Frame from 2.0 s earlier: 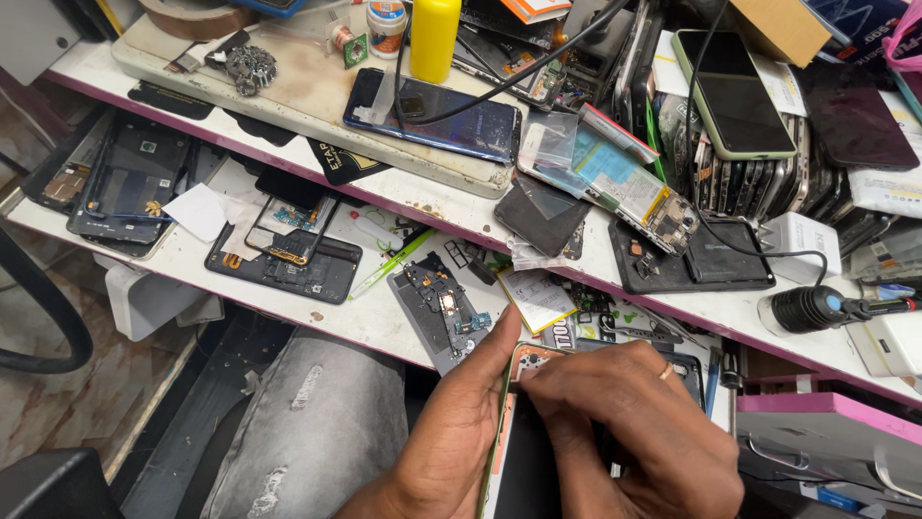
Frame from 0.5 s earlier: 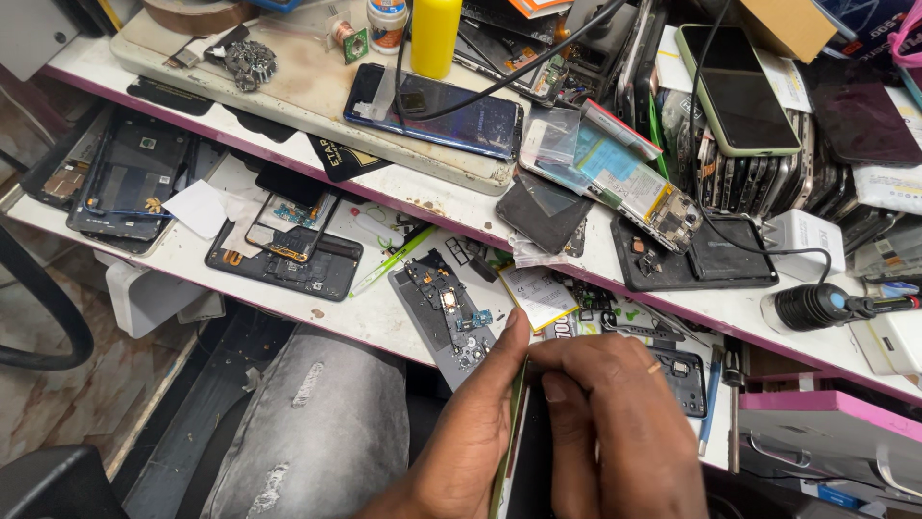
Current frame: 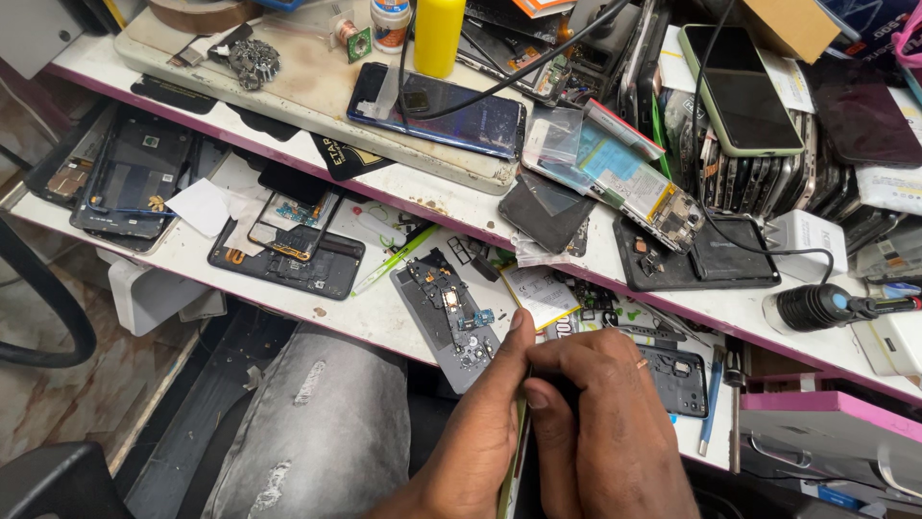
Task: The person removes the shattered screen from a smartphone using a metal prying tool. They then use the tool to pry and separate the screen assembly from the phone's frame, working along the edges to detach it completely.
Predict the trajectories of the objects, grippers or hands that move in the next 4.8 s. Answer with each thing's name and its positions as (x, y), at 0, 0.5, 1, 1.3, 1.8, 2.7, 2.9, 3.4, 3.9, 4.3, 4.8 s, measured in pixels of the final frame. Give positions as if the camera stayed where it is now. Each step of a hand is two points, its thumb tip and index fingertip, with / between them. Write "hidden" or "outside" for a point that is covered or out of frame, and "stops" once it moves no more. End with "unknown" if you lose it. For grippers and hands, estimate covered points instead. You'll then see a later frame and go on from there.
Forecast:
green smartphone frame: (524, 444) (525, 440) (529, 420) (534, 435) (527, 438) (522, 441) (523, 436) (534, 434) stops
flat metal prying blade: hidden hidden (559, 381) hidden hidden hidden hidden hidden hidden hidden (534, 375)
left hand: (516, 320)/(595, 341) (499, 309)/(580, 322) (473, 297)/(572, 335) (493, 307)/(576, 314) (497, 305)/(586, 314) (497, 315)/(570, 321) (497, 303)/(585, 326) (497, 301)/(585, 334) (497, 301)/(581, 327) (496, 303)/(581, 320) (503, 306)/(585, 310)
right hand: (536, 378)/(546, 354) (527, 389)/(545, 369) (573, 383)/(576, 360) (553, 374)/(557, 344) (540, 380)/(537, 360) (526, 384)/(529, 359) (530, 390)/(534, 365) (551, 367)/(547, 347) (544, 377)/(535, 353) (544, 376)/(535, 353) (552, 377)/(548, 343)

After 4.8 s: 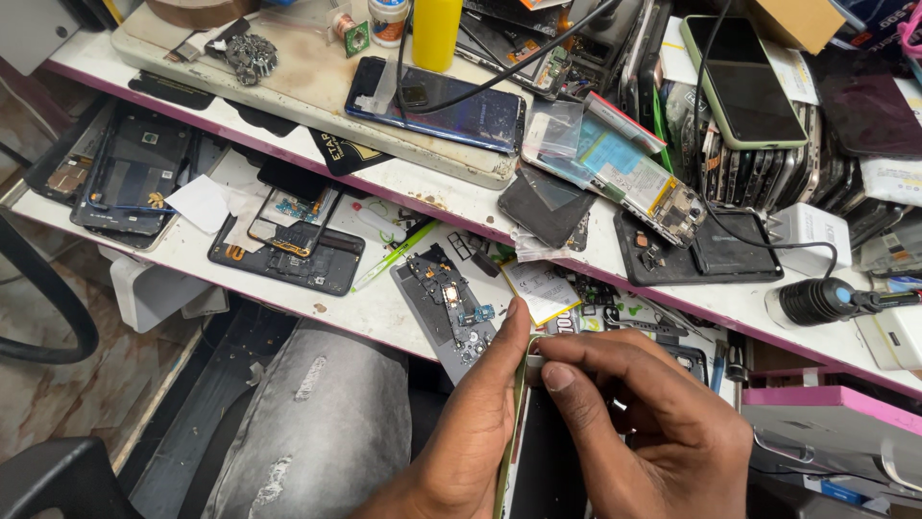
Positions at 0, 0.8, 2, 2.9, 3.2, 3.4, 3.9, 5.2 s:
green smartphone frame: (540, 437) (543, 433) (542, 436) (522, 396) (525, 391) (523, 388) (524, 406) (515, 385)
flat metal prying blade: (536, 372) (537, 370) (540, 372) (574, 408) (578, 410) (575, 415) (593, 414) (541, 402)
left hand: (505, 302)/(588, 305) (501, 300)/(612, 325) (507, 302)/(616, 331) (475, 302)/(559, 293) (485, 318)/(552, 287) (475, 308)/(560, 289) (451, 288)/(567, 293) (435, 302)/(535, 274)
right hand: (555, 374)/(550, 339) (558, 371)/(557, 336) (562, 374)/(563, 341) (520, 401)/(529, 384) (528, 408)/(536, 397) (526, 419)/(530, 407) (547, 405)/(545, 403) (517, 405)/(526, 378)

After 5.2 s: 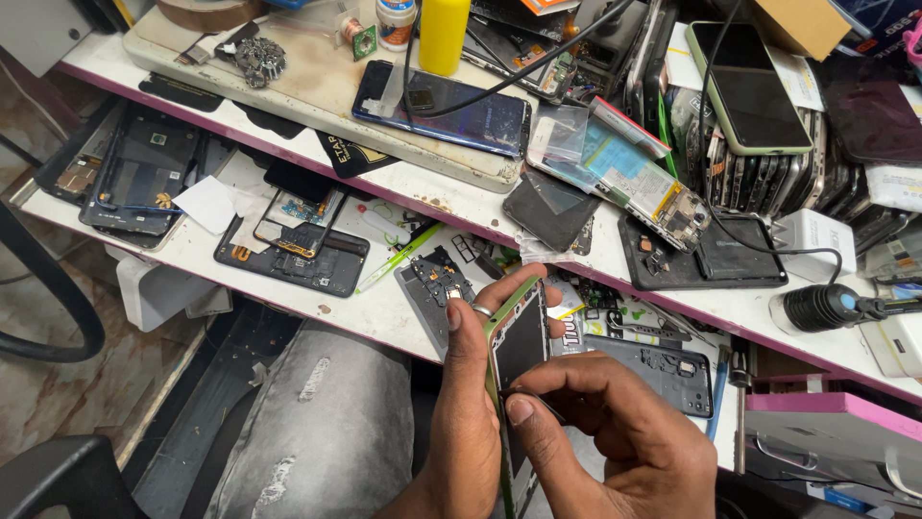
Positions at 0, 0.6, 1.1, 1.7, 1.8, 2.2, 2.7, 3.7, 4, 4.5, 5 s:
green smartphone frame: (519, 386) (522, 391) (523, 390) (523, 402) (523, 399) (516, 386) (523, 383) (548, 421) (551, 421) (550, 434) (548, 439)
flat metal prying blade: (545, 404) (517, 387) (518, 385) (544, 375) (557, 365) hidden hidden (674, 346) (630, 359) (560, 380) (558, 383)
left hand: (440, 304)/(539, 277) (441, 301)/(547, 280) (447, 303)/(549, 282) (447, 297)/(552, 288) (445, 296)/(555, 284) (456, 308)/(534, 278) (473, 323)/(550, 280) (472, 293)/(604, 324) (484, 298)/(605, 327) (495, 304)/(616, 336) (500, 304)/(621, 340)
right hand: (520, 407)/(530, 380) (526, 402)/(527, 371) (527, 399)/(525, 374) (552, 388)/(552, 371) (561, 378)/(547, 361) (511, 415)/(519, 398) (524, 425)/(534, 422) (647, 360)/(675, 291) (576, 392)/(576, 352) (553, 396)/(554, 362) (554, 397)/(551, 367)

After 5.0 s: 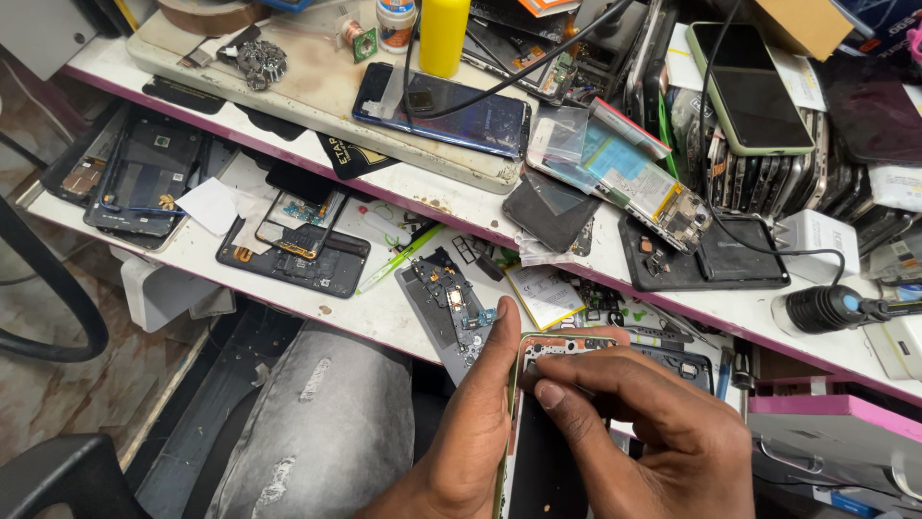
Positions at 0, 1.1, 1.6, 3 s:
left hand: (497, 302)/(618, 339) (503, 306)/(592, 346) (501, 306)/(595, 335) (501, 304)/(584, 313)
right hand: (550, 395)/(548, 365) (552, 390)/(548, 362) (532, 412)/(528, 392) (532, 390)/(545, 381)

